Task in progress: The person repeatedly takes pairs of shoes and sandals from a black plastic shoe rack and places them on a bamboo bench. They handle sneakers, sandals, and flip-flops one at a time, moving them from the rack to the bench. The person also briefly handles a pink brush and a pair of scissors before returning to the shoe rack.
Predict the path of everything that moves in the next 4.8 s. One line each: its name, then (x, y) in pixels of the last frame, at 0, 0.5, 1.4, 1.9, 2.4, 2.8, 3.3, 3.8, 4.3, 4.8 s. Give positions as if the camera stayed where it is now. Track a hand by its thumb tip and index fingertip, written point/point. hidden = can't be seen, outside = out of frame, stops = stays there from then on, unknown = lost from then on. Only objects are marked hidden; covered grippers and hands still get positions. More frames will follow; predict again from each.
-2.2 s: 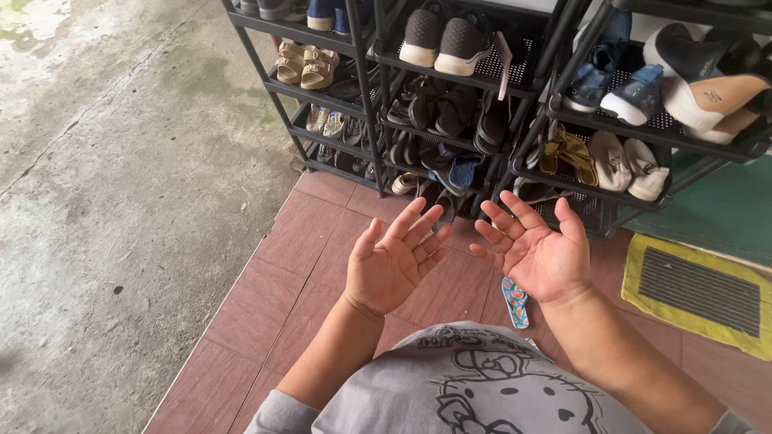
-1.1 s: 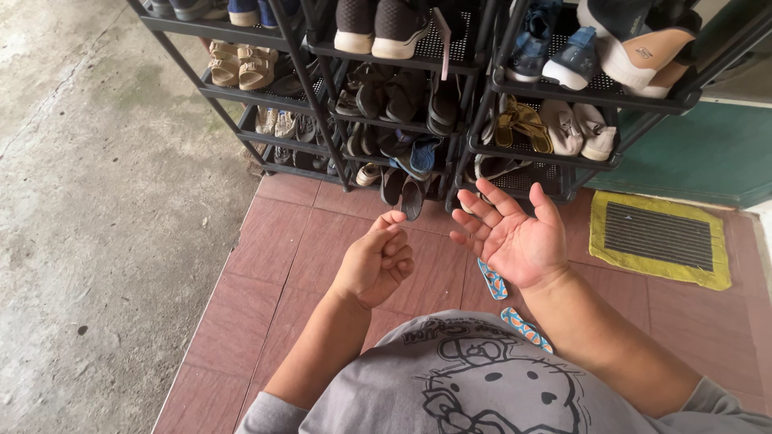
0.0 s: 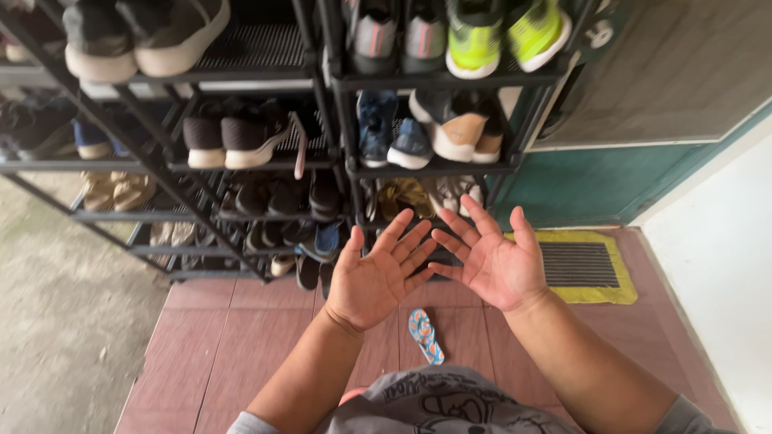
black leather sneaker with white stripes: hidden hidden outside outside outside outside (732, 196) outside outside outside
left hand: (354, 225)/(411, 212) (380, 126)/(435, 123) outside outside outside outside (644, 271)/(655, 232) outside outside outside
right hand: (520, 206)/(463, 196) (527, 126)/(470, 119) outside outside outside outside (699, 353)/(757, 343) outside outside outside

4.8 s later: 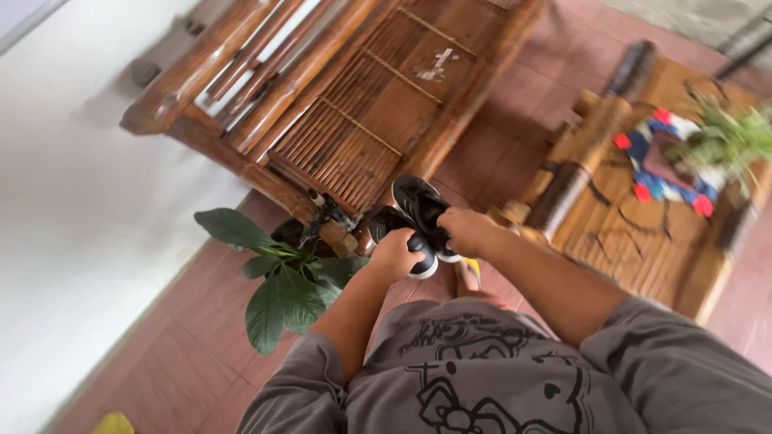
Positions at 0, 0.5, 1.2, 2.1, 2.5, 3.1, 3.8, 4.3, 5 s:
black leather sneaker with white stripes: (396, 235) (368, 180) (345, 175) hidden hidden hidden hidden hidden hidden
black leather sneaker with white stripes: (425, 211) (401, 161) (367, 161) hidden hidden hidden hidden hidden hidden
left hand: (421, 255)/(415, 237) (394, 217)/(391, 206) (397, 204)/(384, 195) outside/(276, 431) outside unknown
right hand: (449, 249)/(439, 228) (430, 192)/(420, 183) (415, 203)/(398, 198) (302, 413)/(278, 418) outside unknown

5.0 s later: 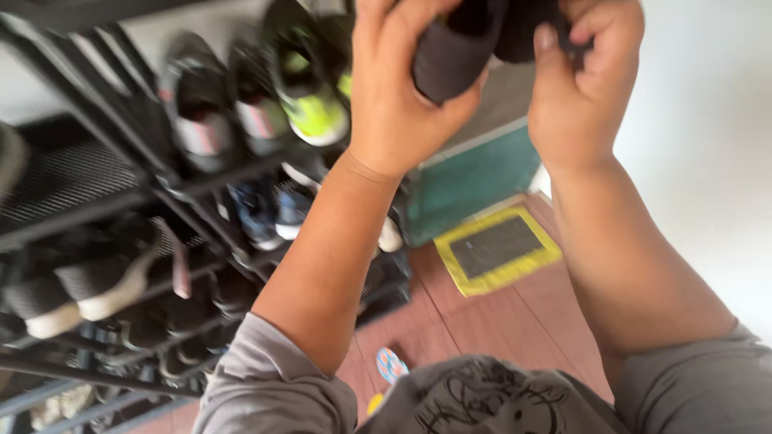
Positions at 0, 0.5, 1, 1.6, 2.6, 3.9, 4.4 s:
black knit sneaker with white sole: (458, 42) (642, 244) outside outside outside outside hidden
black knit sneaker with white sole: (533, 27) (676, 257) outside outside outside outside hidden
left hand: (470, 70)/(435, 6) (617, 312)/(606, 263) outside outside outside outside outside
right hand: (541, 32)/(572, 36) (650, 299)/(669, 300) outside outside outside outside outside

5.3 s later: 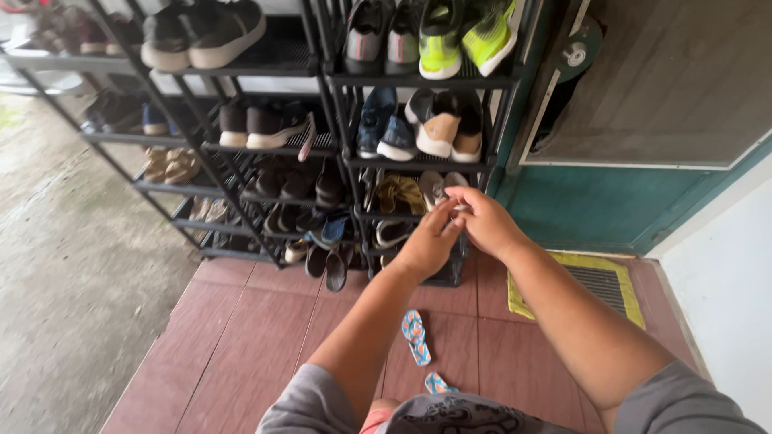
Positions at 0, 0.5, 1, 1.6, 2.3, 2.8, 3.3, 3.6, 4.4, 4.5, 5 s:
pair of gray sneakers with red accents: (384, 36) (384, 36) (384, 36) (384, 42) (393, 37) (412, 64) (483, 179) (514, 303) outside outside outside
pair of neon green and black running shoes: (464, 36) (464, 36) (468, 52) (484, 66) (477, 68) (497, 102) (561, 218) (608, 344) outside outside outside
left hand: (461, 222)/(456, 200) (433, 92)/(426, 58) (431, 71)/(429, 38) (407, 67)/(404, 34) (399, 64)/(395, 37) (384, 54)/(398, 38) (444, 172)/(466, 158) (496, 284)/(515, 273) outside outside outside
right hand: (455, 214)/(447, 195) (452, 83)/(450, 55) (471, 59)/(462, 22) (449, 84)/(472, 52) (443, 98)/(472, 86) (471, 128)/(494, 113) (540, 263)/(554, 244) (578, 379)/(619, 381) outside outside outside

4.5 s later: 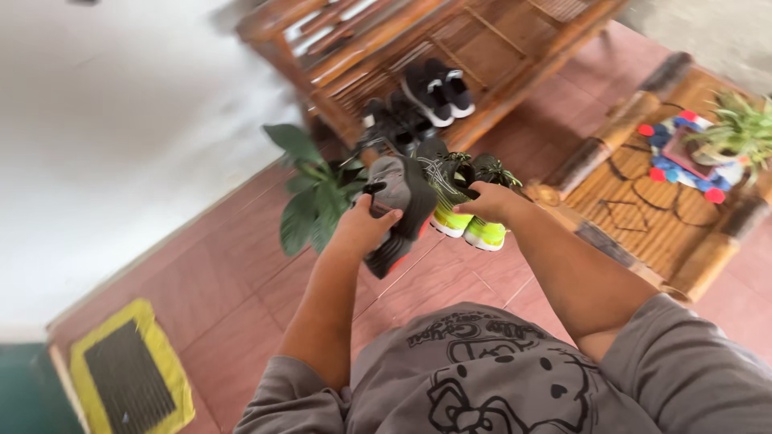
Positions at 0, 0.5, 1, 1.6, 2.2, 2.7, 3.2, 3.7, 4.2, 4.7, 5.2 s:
pair of gray sneakers with red accents: (396, 211) (457, 132) (462, 74) (473, 10) outside (456, 10) (475, 18) stops
pair of neon green and black running shoes: (468, 197) (520, 139) (529, 82) (517, 39) (496, 58) stops
left hand: (399, 215)/(368, 199) (464, 123)/(441, 114) (475, 65)/(457, 52) outside outside outside (482, 30)/(468, 24) (432, 68)/(414, 64) (429, 228)/(399, 244) (440, 415)/outside outside
right hand: (456, 213)/(467, 192) (505, 143)/(519, 134) (512, 92)/(526, 82) (511, 53)/(513, 46) (506, 41)/(503, 43) (494, 1)/(497, 8) (476, 21)/(475, 12) (403, 76)/(399, 79) (393, 246)/(390, 255) outside outside

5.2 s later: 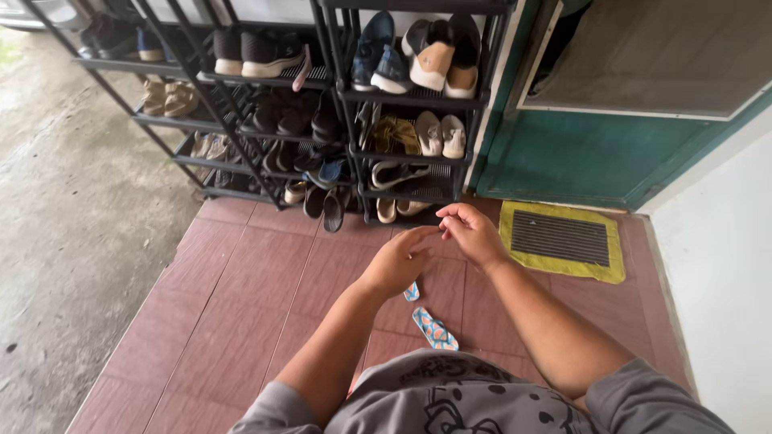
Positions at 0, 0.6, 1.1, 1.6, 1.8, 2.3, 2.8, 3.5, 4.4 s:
black sneaker with tan heel: (428, 53) (428, 53) (424, 68) (413, 46) (409, 49) (399, 69) (485, 154) outside outside
black sneaker with tan heel: (462, 58) (462, 58) (457, 76) (457, 70) (451, 68) (444, 80) (525, 186) outside outside
left hand: (427, 254)/(433, 228) (422, 138)/(418, 110) (433, 109)/(439, 76) (417, 96)/(420, 67) (410, 109)/(414, 82) (403, 152)/(407, 141) (457, 242)/(461, 233) outside outside
right hand: (446, 221)/(439, 217) (438, 132)/(441, 123) (449, 109)/(459, 87) (464, 78)/(471, 73) (451, 90)/(464, 86) (443, 154)/(448, 141) (491, 267)/(502, 258) outside outside

